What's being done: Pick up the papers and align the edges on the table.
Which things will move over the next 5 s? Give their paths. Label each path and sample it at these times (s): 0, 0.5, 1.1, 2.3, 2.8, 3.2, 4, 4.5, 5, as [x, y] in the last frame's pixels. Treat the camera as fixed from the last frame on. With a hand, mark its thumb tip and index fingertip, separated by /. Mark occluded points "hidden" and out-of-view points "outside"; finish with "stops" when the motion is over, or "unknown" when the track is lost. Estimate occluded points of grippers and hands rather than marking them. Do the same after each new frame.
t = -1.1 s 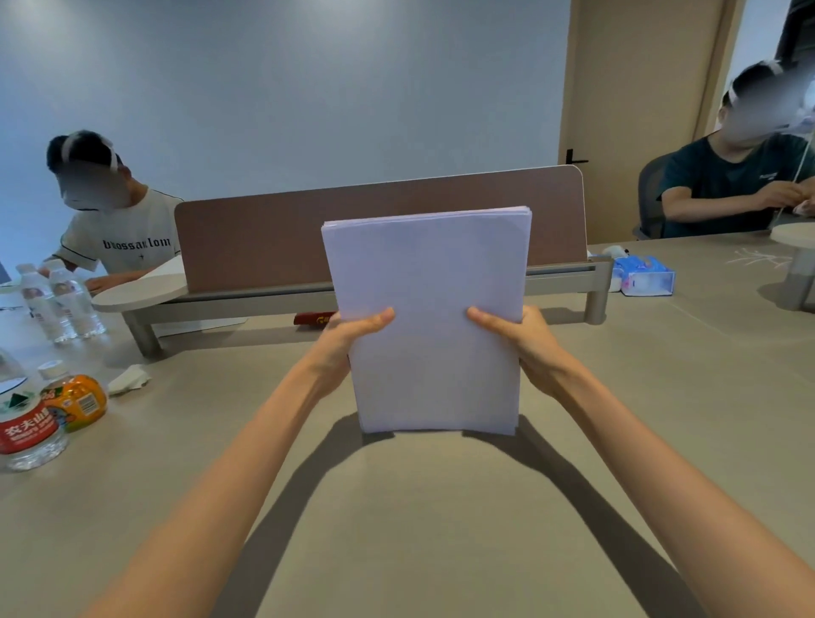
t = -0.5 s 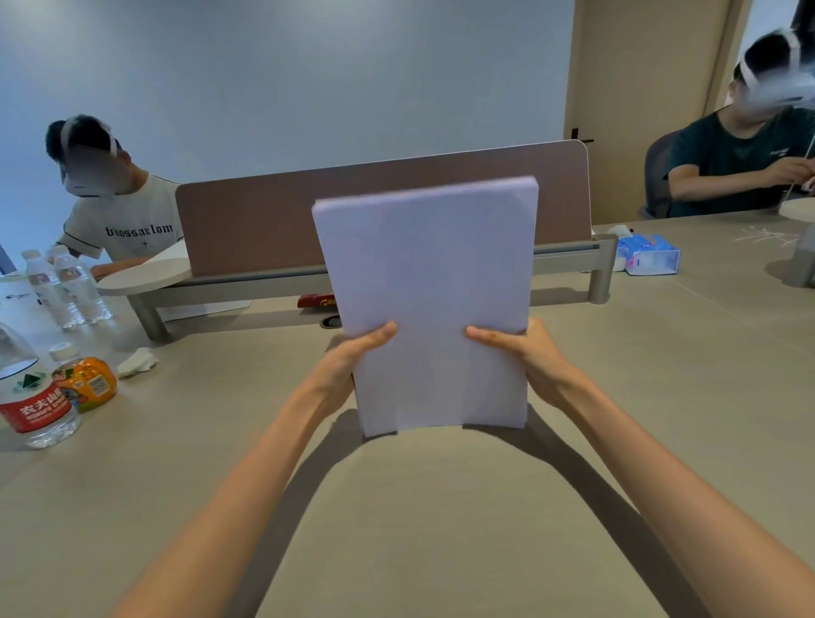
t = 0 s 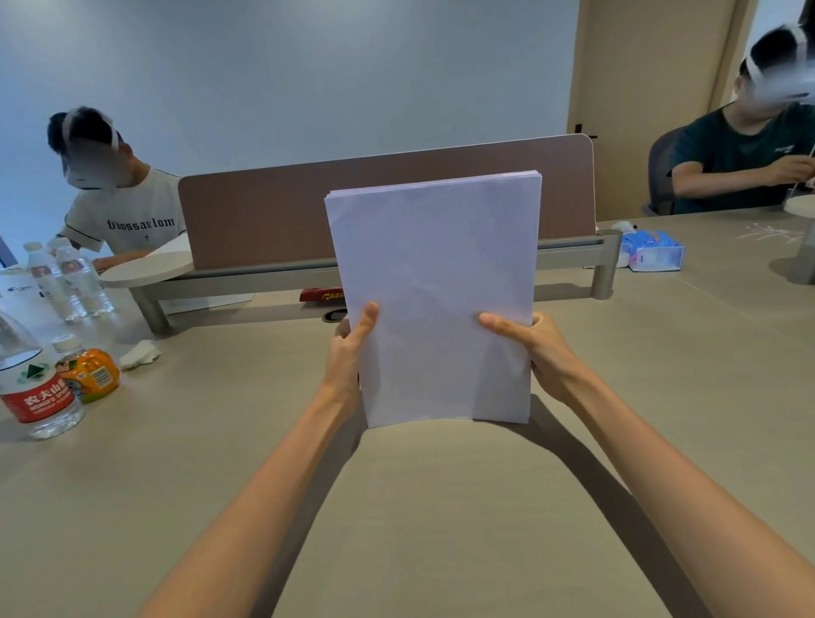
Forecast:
stack of white paper: [439, 303] [440, 304] [439, 311] [448, 314] [450, 317] [447, 315] [509, 316] [555, 377] [554, 371]
left hand: [392, 306]/[395, 313] [399, 321]/[399, 316] [369, 261]/[372, 257] [344, 194]/[339, 221] [358, 182]/[365, 215] [367, 217]/[370, 213] [435, 217]/[435, 216] [490, 312]/[483, 314] [488, 312]/[467, 311]
right hand: [478, 324]/[475, 315] [474, 328]/[476, 318] [492, 279]/[484, 271] [518, 167]/[529, 212] [523, 175]/[525, 213] [510, 170]/[506, 196] [567, 202]/[557, 218] [577, 308]/[597, 323] [575, 300]/[596, 311]

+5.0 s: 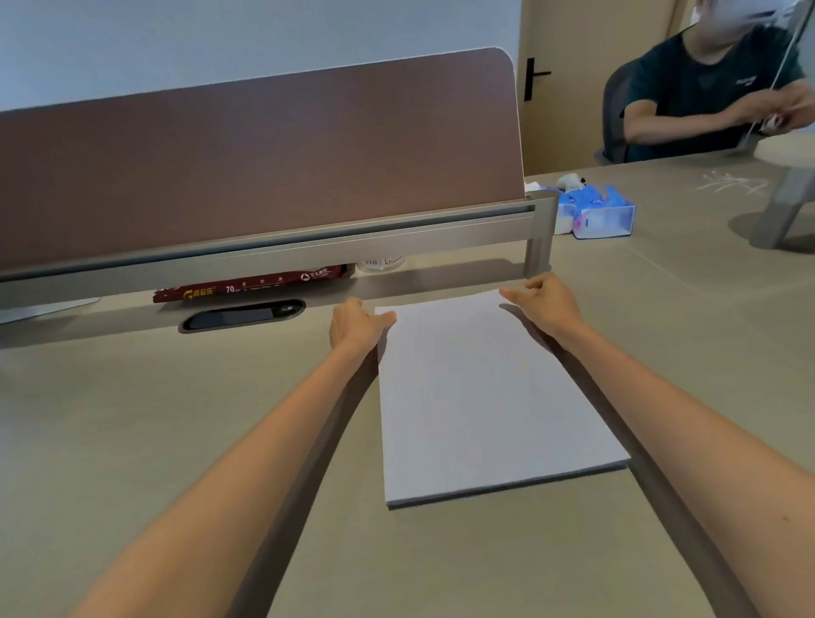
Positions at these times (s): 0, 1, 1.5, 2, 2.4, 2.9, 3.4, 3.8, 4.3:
left hand: [390, 310]/[366, 307] [365, 389]/[372, 382] [367, 376]/[384, 363] [447, 410]/[428, 365] [443, 410]/[428, 368] [428, 371]/[417, 332] [440, 321]/[426, 295] [429, 333]/[416, 311] [431, 332]/[417, 308]
right hand: [500, 288]/[525, 301] [577, 397]/[601, 375] [596, 374]/[602, 353] [497, 391]/[494, 350] [496, 397]/[494, 354] [524, 353]/[521, 316] [479, 321]/[480, 300] [472, 326]/[473, 302] [472, 328]/[473, 303]

